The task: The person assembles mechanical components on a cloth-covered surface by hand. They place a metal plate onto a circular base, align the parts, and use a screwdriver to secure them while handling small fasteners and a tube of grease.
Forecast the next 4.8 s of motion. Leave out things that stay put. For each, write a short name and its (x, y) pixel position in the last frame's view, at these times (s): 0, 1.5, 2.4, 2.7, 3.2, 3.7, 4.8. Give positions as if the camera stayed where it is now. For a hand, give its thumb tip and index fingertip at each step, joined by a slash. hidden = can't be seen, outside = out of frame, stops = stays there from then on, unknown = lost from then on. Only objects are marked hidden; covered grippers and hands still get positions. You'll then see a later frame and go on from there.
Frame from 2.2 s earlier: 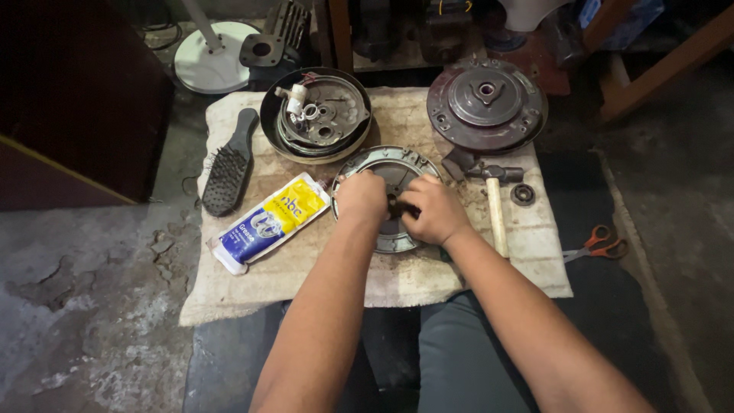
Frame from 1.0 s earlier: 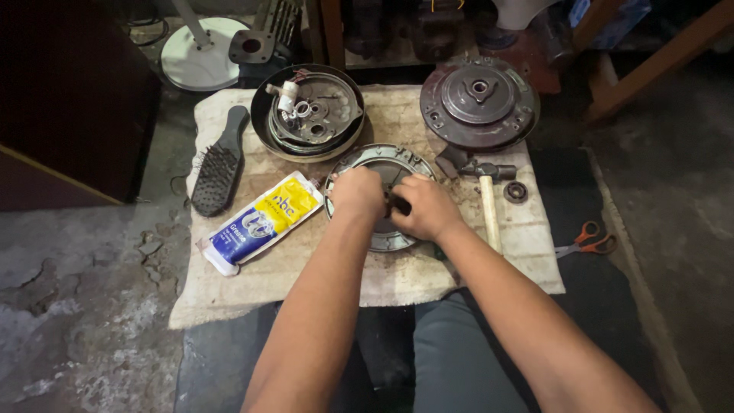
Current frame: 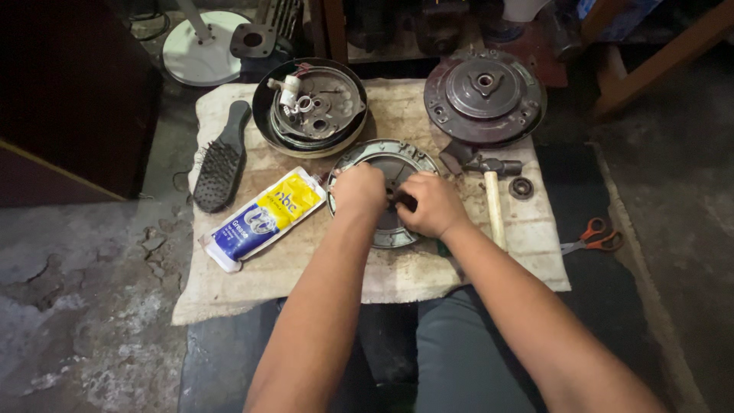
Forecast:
left hand: (377, 198)/(372, 186) (374, 191)/(372, 186) (355, 221)/(361, 181) (371, 220)/(359, 199) (360, 194)/(358, 197) (368, 201)/(359, 198) (364, 214)/(363, 193)

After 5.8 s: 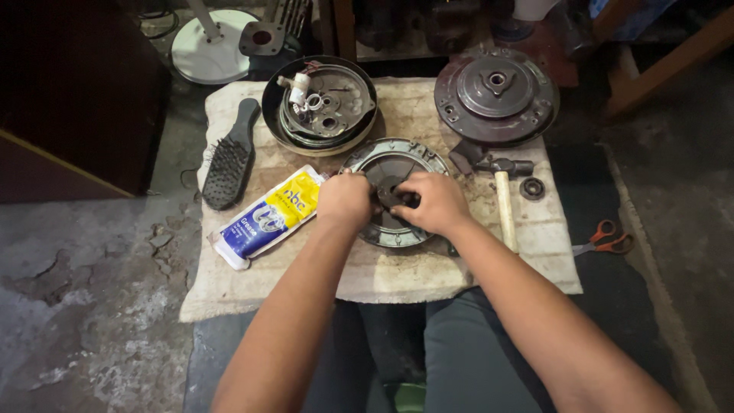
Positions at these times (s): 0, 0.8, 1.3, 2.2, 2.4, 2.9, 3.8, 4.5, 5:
small dark folded piece of sandpaper: (407, 200) (408, 200) (411, 201) (426, 172) (428, 175) (421, 184) (418, 188) (414, 195) (414, 197)
left hand: (377, 208)/(366, 198) (377, 209)/(364, 197) (373, 206)/(367, 195) (388, 200)/(384, 191) (386, 204)/(383, 193) (374, 187)/(373, 188) (371, 192)/(372, 192) (377, 200)/(372, 192) (378, 198)/(377, 190)
right hand: (395, 213)/(398, 193) (397, 211)/(398, 190) (403, 208)/(400, 194) (415, 170)/(420, 168) (416, 171)/(422, 168) (409, 181)/(408, 173) (407, 191)/(408, 182) (407, 198)/(407, 190) (407, 199)/(405, 190)

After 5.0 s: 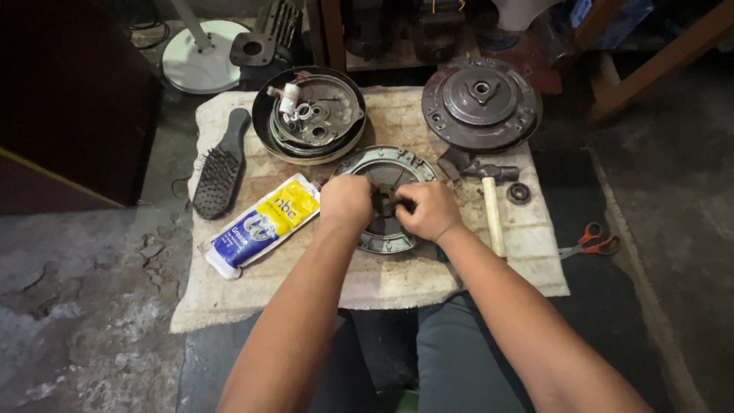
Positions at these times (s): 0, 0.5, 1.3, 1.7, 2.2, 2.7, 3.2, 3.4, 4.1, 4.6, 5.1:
left hand: (370, 207)/(369, 198) (369, 211)/(365, 202) (362, 193)/(362, 195) stops

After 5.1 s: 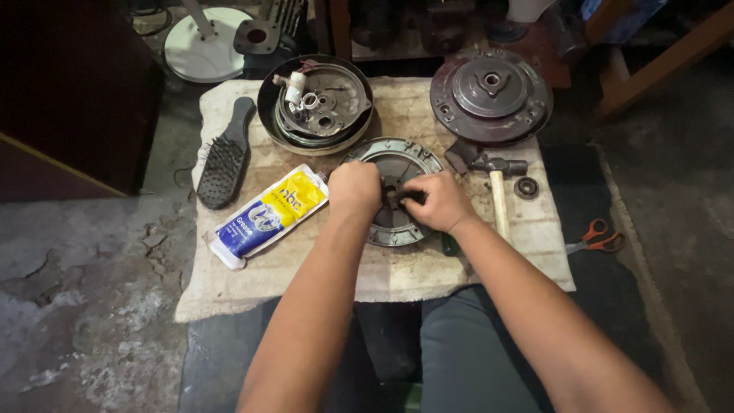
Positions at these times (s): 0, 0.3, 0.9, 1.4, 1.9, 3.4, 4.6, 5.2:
left hand: (369, 185)/(369, 185) (370, 183)/(369, 183) (376, 195)/(371, 185) (379, 199)/(373, 187) stops

